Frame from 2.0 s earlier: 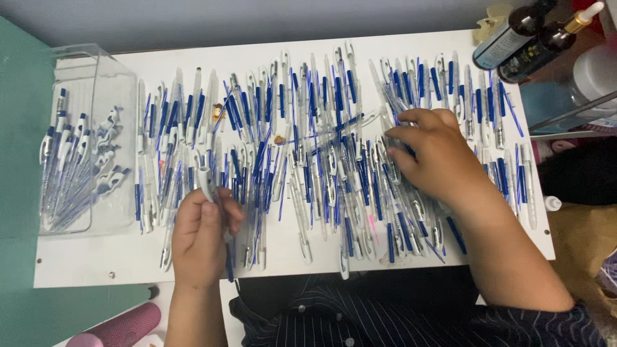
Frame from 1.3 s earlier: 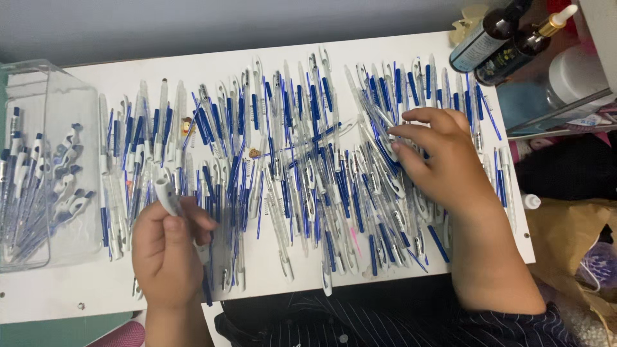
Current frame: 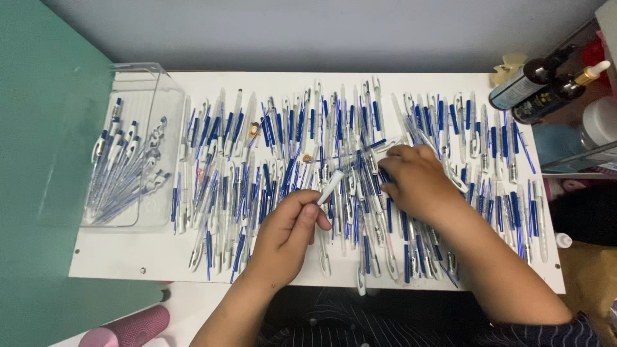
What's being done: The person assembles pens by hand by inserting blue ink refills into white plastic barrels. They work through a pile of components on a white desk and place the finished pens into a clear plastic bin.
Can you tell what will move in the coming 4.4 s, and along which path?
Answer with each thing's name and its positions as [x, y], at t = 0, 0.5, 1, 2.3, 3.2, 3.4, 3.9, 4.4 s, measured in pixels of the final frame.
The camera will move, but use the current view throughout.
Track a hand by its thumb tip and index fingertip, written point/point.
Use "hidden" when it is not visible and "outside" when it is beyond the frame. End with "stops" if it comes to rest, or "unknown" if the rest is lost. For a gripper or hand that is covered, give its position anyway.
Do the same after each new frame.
clear pen barrel with white clip: [325, 194] [329, 192] [354, 189] [353, 207] [363, 213] [363, 210] [368, 208] [360, 206]
blue pen plunger: hidden [384, 172] [414, 177] [427, 162] [417, 175] [413, 173] hidden hidden
left hand: [313, 210]/[325, 201] [317, 203]/[331, 198] [342, 203]/[360, 199] [341, 214]/[354, 210] [352, 221]/[363, 216] [352, 216]/[363, 217] [357, 220]/[368, 228] [352, 216]/[356, 216]
right hand: [384, 187]/[380, 162] [382, 174]/[383, 166] [413, 161]/[390, 164] [429, 162]/[420, 164] [421, 170]/[420, 168] [409, 175]/[412, 174] [401, 185]/[380, 190] [384, 191]/[374, 182]

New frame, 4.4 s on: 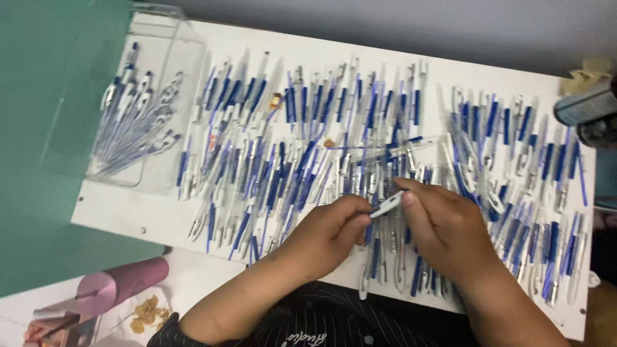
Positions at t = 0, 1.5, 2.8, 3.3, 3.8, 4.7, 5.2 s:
clear pen barrel with white clip: hidden hidden [323, 244] [316, 266] [239, 213] [256, 200] [233, 194]
left hand: [365, 221]/[370, 220] [293, 186]/[285, 191] [296, 220]/[301, 218] [308, 273]/[313, 264] [230, 228]/[240, 204] [250, 209]/[257, 189] [228, 206]/[234, 186]
right hand: [407, 200]/[397, 186] [529, 234]/[532, 216] [347, 322]/[365, 251] [320, 282]/[305, 260] [304, 228]/[289, 219] [297, 226]/[290, 224] [301, 201]/[294, 203]

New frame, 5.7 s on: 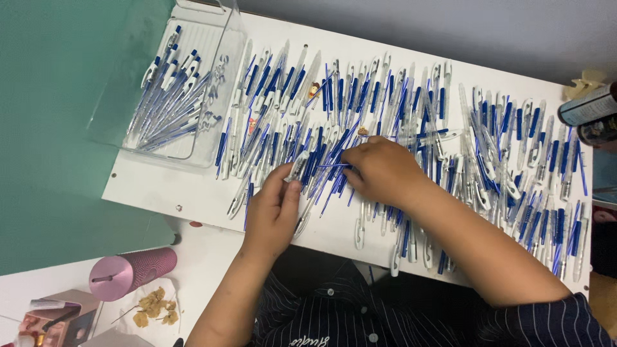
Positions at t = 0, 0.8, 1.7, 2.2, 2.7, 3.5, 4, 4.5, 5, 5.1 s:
clear pen barrel with white clip: [294, 173] [364, 199] [438, 195] [428, 192] [337, 186] [326, 183] [333, 168] [360, 167] [441, 188] [441, 188]
thin blue ink refill: [335, 166] [425, 168] [581, 164] [487, 167] hidden hidden hidden hidden hidden hidden
blue pen plunger: hidden hidden hidden hidden hidden hidden hidden [408, 128] [512, 171] [510, 171]
left hand: [293, 183]/[295, 169] [362, 207]/[372, 186] [437, 206]/[441, 194] [421, 207]/[433, 192] [335, 204]/[338, 181] [321, 196]/[329, 179] [327, 181]/[334, 162] [355, 181]/[361, 161] [444, 202]/[453, 182] [444, 202]/[452, 180]
right hand: [350, 174]/[347, 162] [420, 172]/[416, 172] [568, 175]/[549, 168] [485, 200]/[492, 147] [449, 191]/[447, 173] [362, 181]/[354, 176] [358, 180]/[357, 183] [410, 147]/[410, 115] [505, 179]/[502, 168] [502, 180]/[499, 166]

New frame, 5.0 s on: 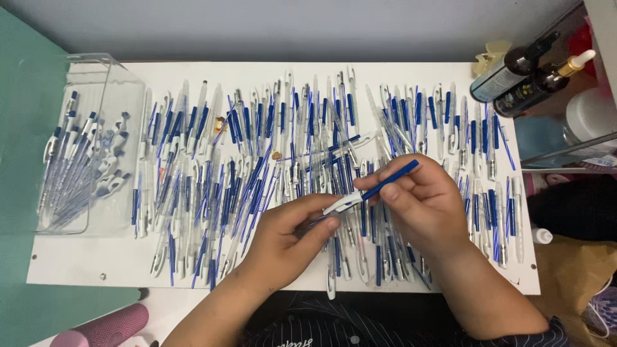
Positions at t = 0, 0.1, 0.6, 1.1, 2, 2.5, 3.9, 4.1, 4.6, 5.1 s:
clear pen barrel with white clip: [331, 210] [331, 209] [331, 219] [328, 221] [320, 217] [323, 223] [314, 265] [335, 259] [352, 261] [333, 234]
blue pen plunger: [390, 179] [390, 179] [393, 197] [387, 202] [373, 218] [386, 213] [349, 245] [366, 240] [361, 224] [356, 211]
left hand: [335, 224]/[342, 200] [337, 224]/[341, 198] [335, 231]/[342, 209] [331, 233]/[339, 211] [320, 231]/[326, 206] [321, 234]/[330, 213] [323, 278]/[323, 248] [332, 272]/[339, 250] [348, 273]/[361, 255] [322, 241]/[339, 236]
right hand: [385, 190]/[382, 178] [384, 191]/[381, 176] [378, 199]/[374, 201] [378, 206]/[365, 204] [379, 222]/[370, 211] [374, 215]/[369, 213] [360, 237]/[344, 229] [370, 226]/[364, 233] [376, 235]/[369, 246] [400, 210]/[387, 185]

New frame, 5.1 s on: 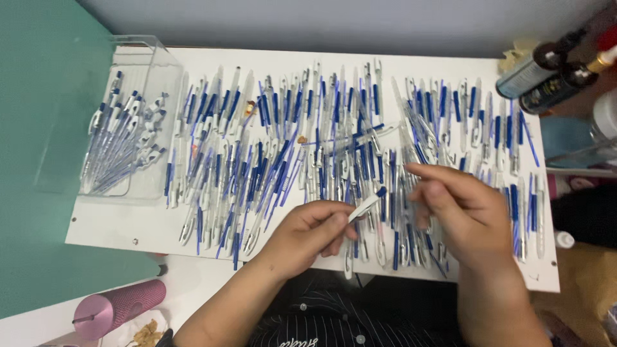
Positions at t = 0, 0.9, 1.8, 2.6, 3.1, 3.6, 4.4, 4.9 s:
clear pen barrel with white clip: [357, 213] [320, 208] hidden hidden hidden hidden hidden hidden
clear pen barrel with white clip: hidden hidden hidden [336, 133] [347, 135] [351, 212] [326, 165] [327, 162]
left hand: [346, 218]/[362, 216] [313, 221]/[325, 207] [319, 187]/[317, 167] [329, 176]/[330, 165] [329, 180]/[327, 157] [335, 187]/[340, 177] [304, 184]/[309, 185] [315, 183]/[316, 180]
right hand: [426, 189]/[414, 166] [387, 218]/[377, 178] [440, 202]/[437, 185] [361, 183]/[369, 168] [375, 171]/[374, 166] [351, 225]/[354, 201] [356, 205]/[354, 198] [360, 200]/[350, 197]

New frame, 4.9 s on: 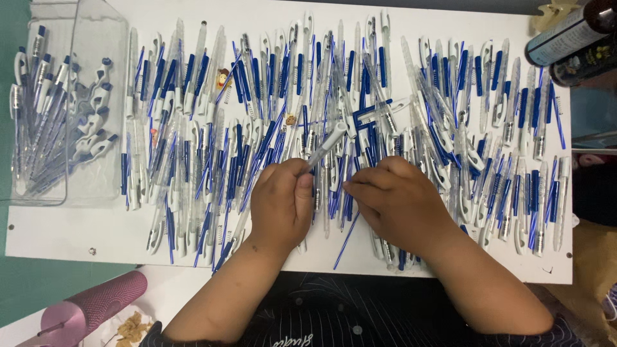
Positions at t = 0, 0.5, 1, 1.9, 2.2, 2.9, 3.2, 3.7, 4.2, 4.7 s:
clear pen barrel with white clip: [321, 151] [269, 139] [285, 140] [299, 138] [323, 151] [326, 158] [313, 153] [331, 161] [336, 161] [345, 170]
thin blue ink refill: hidden hidden hidden hidden hidden hidden hidden hidden [424, 143] [461, 113]
left hand: [307, 179]/[308, 173] [275, 173]/[283, 165] [283, 172]/[284, 162] [297, 173]/[300, 163] [309, 178]/[318, 169] [313, 180]/[319, 171] [308, 179]/[312, 171] [320, 186]/[320, 176] [320, 190]/[324, 176] [326, 190]/[334, 177]
right hand: [360, 195]/[349, 191] [348, 199]/[338, 195] [307, 183]/[316, 165] [314, 171]/[314, 164] [373, 118]/[360, 110] [406, 139]/[393, 106] [382, 183]/[371, 161] [372, 184]/[357, 180] [395, 158]/[389, 148] [419, 134]/[424, 124]

